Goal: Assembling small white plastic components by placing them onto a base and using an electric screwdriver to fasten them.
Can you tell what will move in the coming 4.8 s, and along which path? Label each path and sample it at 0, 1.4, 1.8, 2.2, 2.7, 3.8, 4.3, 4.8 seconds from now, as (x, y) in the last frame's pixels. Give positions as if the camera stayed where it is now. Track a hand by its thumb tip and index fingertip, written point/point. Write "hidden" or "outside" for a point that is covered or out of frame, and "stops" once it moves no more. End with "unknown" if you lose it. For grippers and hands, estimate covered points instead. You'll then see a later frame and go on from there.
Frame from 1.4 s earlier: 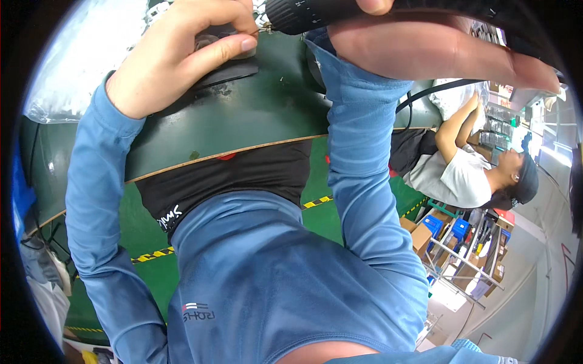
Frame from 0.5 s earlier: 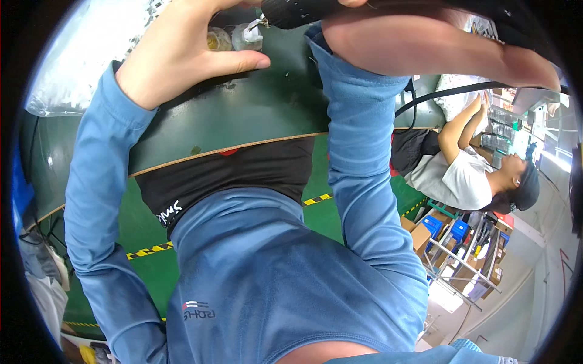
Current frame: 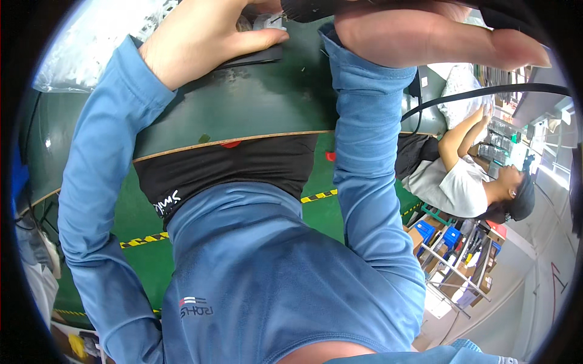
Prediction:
black electric screwdriver: (401, 3) (443, 9) outside outside outside hidden hidden hidden
white plastic clip assembly: (272, 21) outside hidden hidden hidden hidden hidden hidden
small white plastic cap: hidden hidden hidden hidden hidden (292, 3) (297, 18) (302, 32)
left hand: (277, 32)/(285, 4) outside unknown

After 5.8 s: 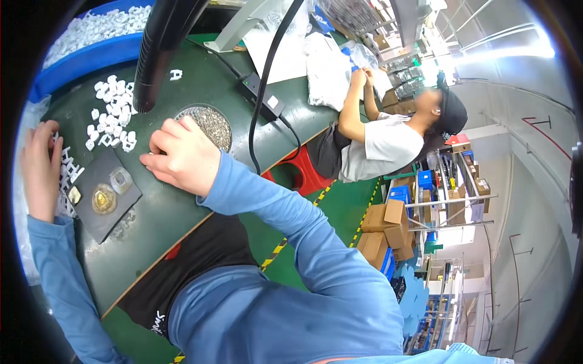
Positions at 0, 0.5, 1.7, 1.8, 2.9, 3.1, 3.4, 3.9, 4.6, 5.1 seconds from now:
black electric screwdriver: (166, 41) (166, 41) (166, 41) (166, 41) (166, 41) (166, 41) (166, 41) (166, 41) (166, 41) (186, 79)
white plastic bracket: hidden hidden hidden hidden (121, 139) (123, 149) (111, 143) (120, 169) stops
small white plastic cap: (136, 160) (129, 164) hidden hidden hidden hidden hidden (118, 181) stops
left hand: (52, 141)/(52, 126) (45, 135)/(45, 129) (47, 142)/(47, 135) (47, 142)/(46, 136) (114, 152)/(121, 144) (111, 154)/(124, 152) (104, 144)/(114, 151) (93, 125)/(96, 133) (102, 129)/(101, 134) (98, 141)/(94, 143)
right hand: (153, 169)/(146, 163) (137, 166)/(124, 161) (122, 180)/(120, 173) (120, 180)/(119, 173) (126, 147)/(123, 135) (126, 144)/(114, 134) (116, 163)/(107, 135) (129, 178)/(118, 160) (173, 37)/outside (215, 29)/(154, 31)

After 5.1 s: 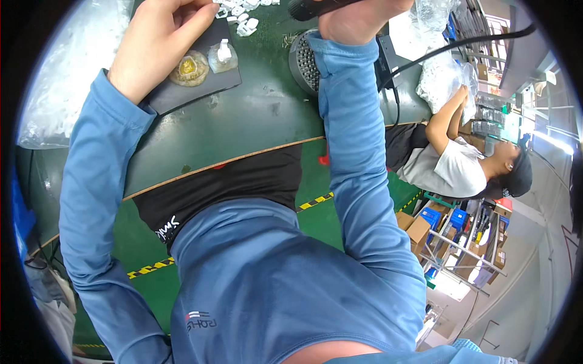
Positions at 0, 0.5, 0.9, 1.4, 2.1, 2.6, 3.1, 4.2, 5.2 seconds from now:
black electric screwdriver: (328, 6) (405, 3) (394, 6) (401, 12) (385, 22) (353, 20) (270, 32) (339, 23) (388, 0)
left hand: (212, 11)/(203, 12) (239, 36)/(249, 7) (235, 32)/(227, 25) (236, 38)/(229, 25) (230, 48)/(236, 28) (223, 59)/(227, 22) (221, 61)/(228, 34) (219, 57)/(222, 35) (222, 49)/(215, 40)

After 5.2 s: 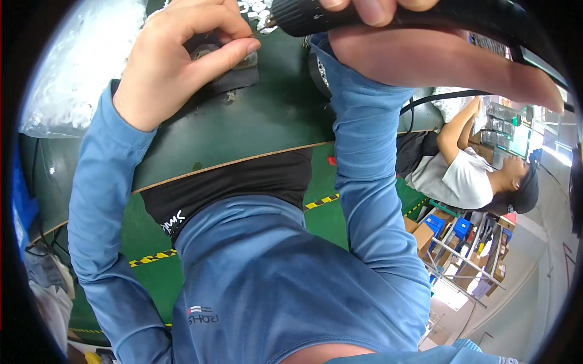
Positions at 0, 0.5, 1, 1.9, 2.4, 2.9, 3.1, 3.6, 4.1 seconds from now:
black electric screwdriver: (419, 15) (422, 23) (417, 17) outside outside outside outside outside outside
left hand: (246, 46)/(240, 36) (249, 46)/(232, 36) (255, 48)/(238, 35) (251, 60)/(254, 29) (254, 58)/(248, 35) (251, 44)/(246, 28) (230, 53)/(217, 34) (224, 50)/(218, 33) (229, 56)/(222, 30)

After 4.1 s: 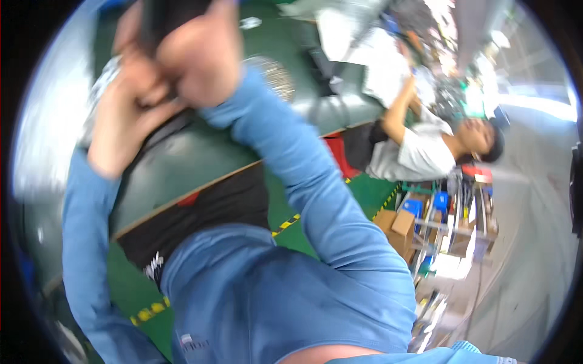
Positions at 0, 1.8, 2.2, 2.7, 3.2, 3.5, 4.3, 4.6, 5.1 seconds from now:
black electric screwdriver: (173, 23) (231, 38) stops
small white plastic cap: hidden (209, 60) (144, 66) (171, 34) (160, 49) (155, 57) (140, 30) (137, 36) (179, 89)
left hand: (170, 102)/(161, 80) (153, 58)/(138, 83) (130, 55)/(139, 68) unknown
right hand: (152, 55)/(136, 43) (195, 53)/(234, 31) (131, 85)/(128, 60) (164, 39)/(162, 26) (160, 72)/(162, 61) (155, 69)/(162, 51) (146, 31)/(143, 23) (143, 39)/(135, 20) (186, 95)/(173, 83)

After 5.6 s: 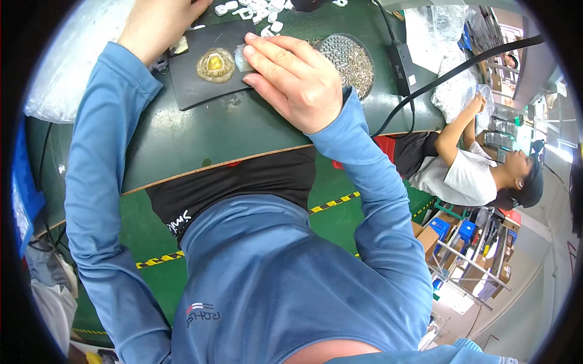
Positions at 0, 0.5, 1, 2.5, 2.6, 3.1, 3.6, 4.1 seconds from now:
black electric screwdriver: (310, 4) (310, 4) (310, 4) hidden hidden (335, 21) (340, 23) (333, 24)
left hand: outside outside (185, 4)/(176, 2) (232, 2)/(224, 9) (234, 5)/(225, 11) (237, 9)/(229, 13) (263, 12)/(262, 7) (269, 11)/(266, 4)
right hand: (249, 79)/(245, 54) (247, 78)/(246, 55) (253, 75)/(247, 49) (352, 15)/outside outside outside unknown

